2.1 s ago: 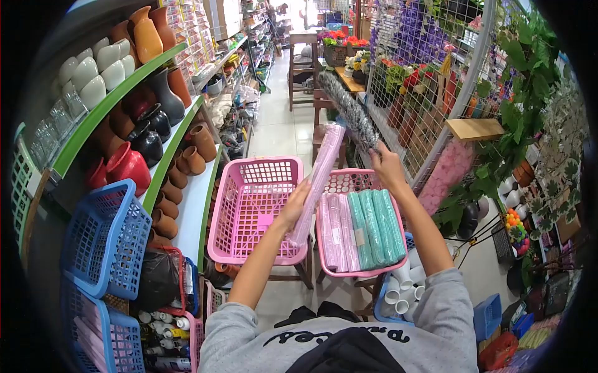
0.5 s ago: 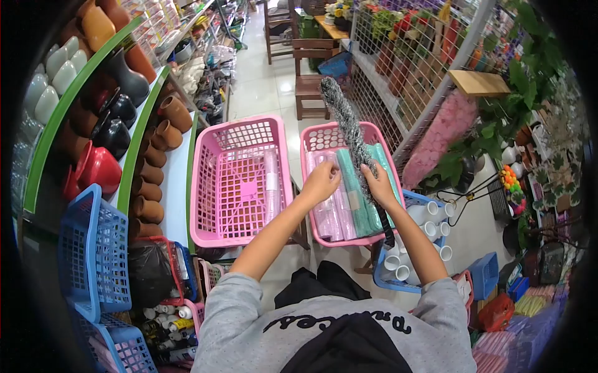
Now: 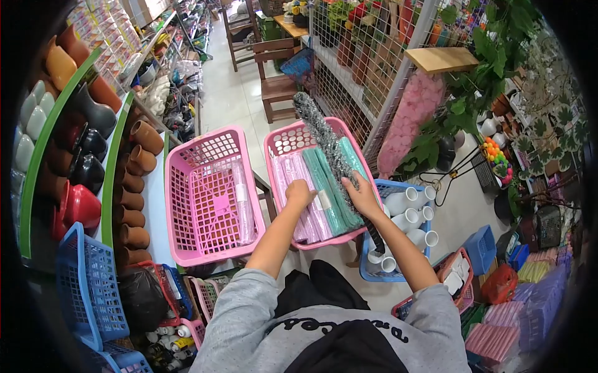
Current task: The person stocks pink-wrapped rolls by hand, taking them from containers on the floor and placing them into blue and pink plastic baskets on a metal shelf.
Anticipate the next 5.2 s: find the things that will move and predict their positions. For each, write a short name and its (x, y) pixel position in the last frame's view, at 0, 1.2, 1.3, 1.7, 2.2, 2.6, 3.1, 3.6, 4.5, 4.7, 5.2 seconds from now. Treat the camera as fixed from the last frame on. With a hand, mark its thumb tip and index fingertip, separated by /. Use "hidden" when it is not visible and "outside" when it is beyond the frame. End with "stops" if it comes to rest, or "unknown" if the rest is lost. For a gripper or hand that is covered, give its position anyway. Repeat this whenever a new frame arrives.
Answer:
pink wrapped roll: (305, 197) (302, 194) (299, 187) (261, 164) (250, 166) (235, 172) (257, 167) (243, 175) (252, 186) (249, 187) (237, 195)
gray fluffy duster: (327, 145) (327, 140) (323, 136) (292, 112) (241, 132) (291, 59) (248, 180) (257, 99) (279, 88) (240, 134) (284, 159)
left hand: (316, 193)/(302, 190) (298, 178)/(292, 179) (296, 173)/(292, 172) (250, 150)/(268, 146) (234, 159)/(255, 153) (234, 162)/(248, 150) (243, 157)/(265, 154) (227, 155)/(252, 152) (245, 172)/(249, 160) (238, 174)/(242, 164) (220, 187)/(228, 181)
right hand: (344, 179)/(350, 171) (344, 176)/(349, 168) (342, 174)/(346, 165) (315, 162)/(313, 148) (310, 145)/(290, 137) (315, 109)/(319, 95) (321, 182)/(298, 177) (310, 158)/(303, 133) (307, 139)/(303, 122) (295, 175)/(284, 156) (294, 186)/(301, 166)

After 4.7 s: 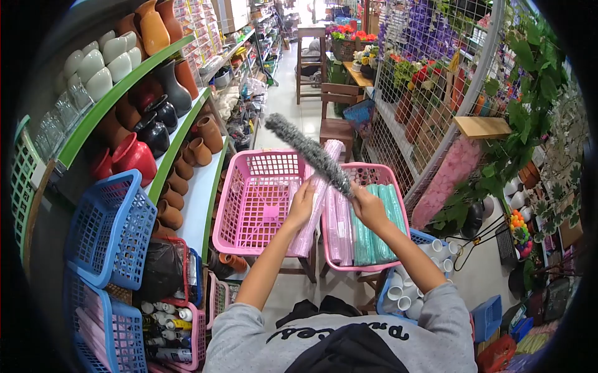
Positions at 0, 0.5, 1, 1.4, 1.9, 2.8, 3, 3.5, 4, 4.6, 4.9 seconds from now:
pink wrapped roll: (293, 194) (293, 194) (293, 194) (287, 211) (278, 204) (255, 274) (255, 336) outside hidden (85, 322) (94, 326)
pink wrapped roll: (316, 198) (297, 204) (268, 208) (253, 212) (248, 209) (237, 271) (238, 328) outside hidden (87, 356) (89, 356)
gray fluffy duster: (313, 156) (337, 190) (340, 201) (340, 201) (340, 201) (340, 201) (340, 201) (340, 201) hidden hidden hidden
left hand: (311, 184)/(313, 179) (287, 193)/(291, 191) (258, 198)/(268, 199) (244, 204)/(250, 202) (241, 200)/(250, 200) (229, 270)/(231, 255) (228, 328)/(227, 309) outside unknown
right hand: (355, 198)/(351, 180) (343, 212)/(352, 198) (302, 204)/(304, 190) (281, 224)/(289, 198) (277, 206)/(287, 195) (260, 266)/(258, 249) (259, 318)/(250, 302) outside outside/(103, 372) (75, 316)/(80, 311) (92, 325)/(94, 317)

